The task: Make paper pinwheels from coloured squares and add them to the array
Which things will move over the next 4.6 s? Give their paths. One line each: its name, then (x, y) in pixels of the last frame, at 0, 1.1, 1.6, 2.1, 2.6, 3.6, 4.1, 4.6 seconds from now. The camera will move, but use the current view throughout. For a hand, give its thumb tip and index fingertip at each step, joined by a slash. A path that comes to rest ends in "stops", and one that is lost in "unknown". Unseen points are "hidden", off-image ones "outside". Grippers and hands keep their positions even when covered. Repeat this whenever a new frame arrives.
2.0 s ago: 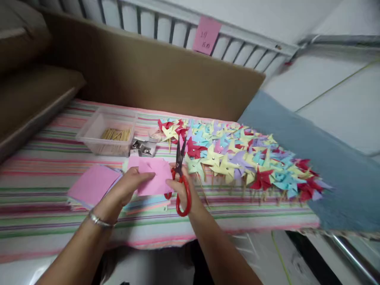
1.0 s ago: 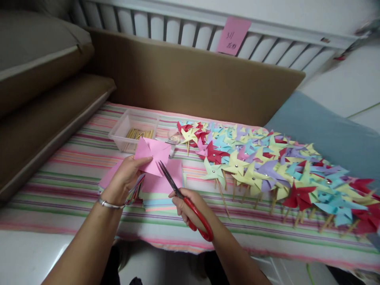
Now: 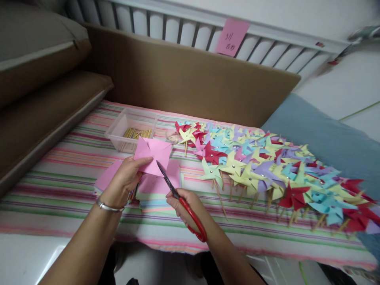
pink paper square: (153, 156) (166, 174) (184, 173) (155, 160) (147, 159) (149, 161) (151, 161) (141, 157)
red-handled scissors: (178, 198) (203, 180) (209, 178) (189, 192) (181, 201) (180, 202) (180, 202) (188, 209)
left hand: (156, 159)/(153, 156) (166, 175)/(164, 175) (183, 171)/(183, 169) (159, 160)/(157, 158) (150, 161)/(148, 157) (153, 162)/(153, 155) (153, 163)/(154, 156) (144, 159)/(144, 153)
right hand: (166, 199)/(167, 201) (190, 179)/(191, 172) (196, 177)/(200, 170) (177, 192)/(176, 182) (169, 206)/(169, 202) (168, 206)/(168, 204) (168, 207)/(168, 206) (185, 216)/(182, 214)

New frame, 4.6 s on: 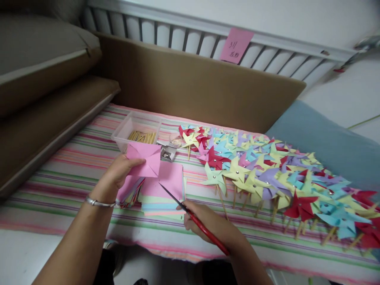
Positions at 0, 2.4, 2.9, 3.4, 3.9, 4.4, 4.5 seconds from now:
pink paper square: (145, 159) hidden (156, 165) (154, 165) (144, 152) (169, 155) (179, 158)
red-handled scissors: (190, 214) (184, 204) (184, 204) (182, 204) (184, 192) (187, 195) (187, 195)
right hand: (187, 221)/(184, 219) (172, 208)/(174, 210) (172, 208)/(175, 211) (170, 210)/(173, 211) (187, 200)/(182, 185) (186, 173)/(181, 176) (184, 166)/(182, 170)

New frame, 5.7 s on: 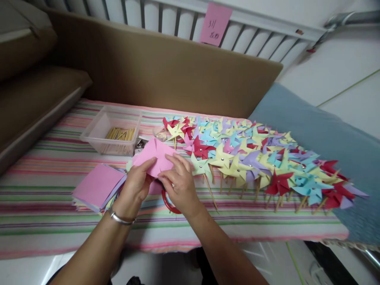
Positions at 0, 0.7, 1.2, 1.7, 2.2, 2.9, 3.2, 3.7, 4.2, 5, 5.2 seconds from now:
pink paper square: (156, 158) (166, 161) (166, 163) (172, 175) (170, 168) (154, 164) (157, 165) (163, 166) (165, 169) (166, 171) (174, 180)
left hand: (159, 158)/(157, 152) (168, 164)/(167, 165) (170, 168)/(169, 170) (174, 176)/(173, 174) (172, 169)/(170, 168) (157, 166)/(152, 166) (160, 168)/(152, 171) (165, 170)/(164, 169) (168, 173)/(166, 171) (167, 175)/(165, 173) (172, 187)/(172, 187)
right hand: (163, 175)/(159, 176) (170, 168)/(169, 170) (171, 168)/(171, 169) (173, 176)/(174, 156) (176, 168)/(179, 153) (168, 174)/(163, 176) (167, 176)/(161, 177) (167, 175)/(167, 176) (169, 174)/(169, 177) (178, 169)/(180, 163) (179, 180)/(175, 161)

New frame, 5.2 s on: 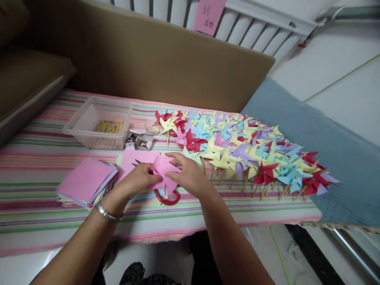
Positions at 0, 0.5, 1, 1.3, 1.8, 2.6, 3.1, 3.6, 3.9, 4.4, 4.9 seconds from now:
pink paper square: (165, 173) (171, 168) (166, 162) (149, 157) (143, 157) (154, 163) (154, 164) (160, 175) (162, 174) (158, 165) (146, 161)
left hand: (163, 179)/(163, 180) (168, 170)/(167, 165) (168, 163)/(166, 161) (151, 157)/(147, 157) (144, 157)/(140, 157) (158, 166)/(157, 164) (156, 168)/(154, 168) (161, 179)/(159, 180) (160, 174)/(157, 173) (162, 164)/(162, 160) (150, 161)/(143, 165)
right hand: (169, 173)/(166, 154) (175, 170)/(171, 149) (168, 159)/(172, 145) (170, 160)/(168, 146) (155, 168)/(150, 169) (159, 167)/(159, 170) (159, 169)/(158, 171) (164, 177)/(155, 160) (163, 175)/(158, 156) (161, 163)/(165, 149) (158, 165)/(161, 149)

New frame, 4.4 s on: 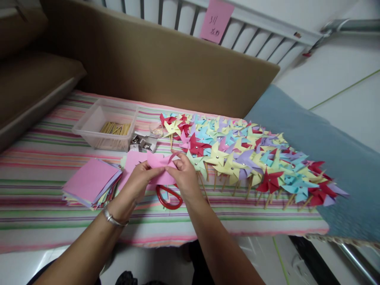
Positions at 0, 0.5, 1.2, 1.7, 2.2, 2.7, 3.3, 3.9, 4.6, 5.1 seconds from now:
pink paper square: (162, 168) (151, 163) (145, 161) (149, 164) (153, 166) (153, 167) (155, 169) (156, 169) (156, 168) (131, 154)
left hand: (167, 167)/(166, 163) (155, 163)/(148, 167) (146, 161)/(140, 163) (154, 165)/(153, 162) (158, 169)/(158, 167) (159, 169)/(159, 165) (161, 170)/(160, 167) (162, 171)/(160, 168) (161, 168)/(157, 167) (131, 154)/(125, 157)
right hand: (165, 166)/(170, 153) (162, 168)/(166, 152) (161, 172)/(153, 169) (159, 170)/(156, 171) (161, 170)/(159, 172) (161, 171)/(160, 172) (162, 171)/(161, 173) (163, 171)/(161, 174) (160, 170)/(160, 171) (158, 166)/(156, 165)

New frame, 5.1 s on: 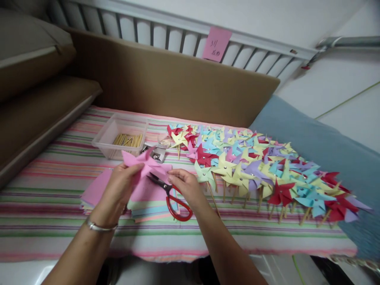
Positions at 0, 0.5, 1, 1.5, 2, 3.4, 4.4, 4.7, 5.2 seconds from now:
pink paper square: (145, 165) (94, 147) (74, 147) (70, 149) (71, 149) (154, 169) (155, 173) stops
small metal pin: hidden hidden hidden hidden hidden (172, 165) (159, 174) (159, 175) hidden
left hand: (146, 166)/(140, 168) (97, 151)/(88, 155) (81, 150)/(69, 155) (76, 152)/(64, 156) (79, 153)/(68, 157) (155, 169)/(150, 172) (161, 172)/(160, 170) stops
right hand: (169, 177)/(167, 176) (155, 157)/(155, 159) (150, 159)/(153, 154) unknown

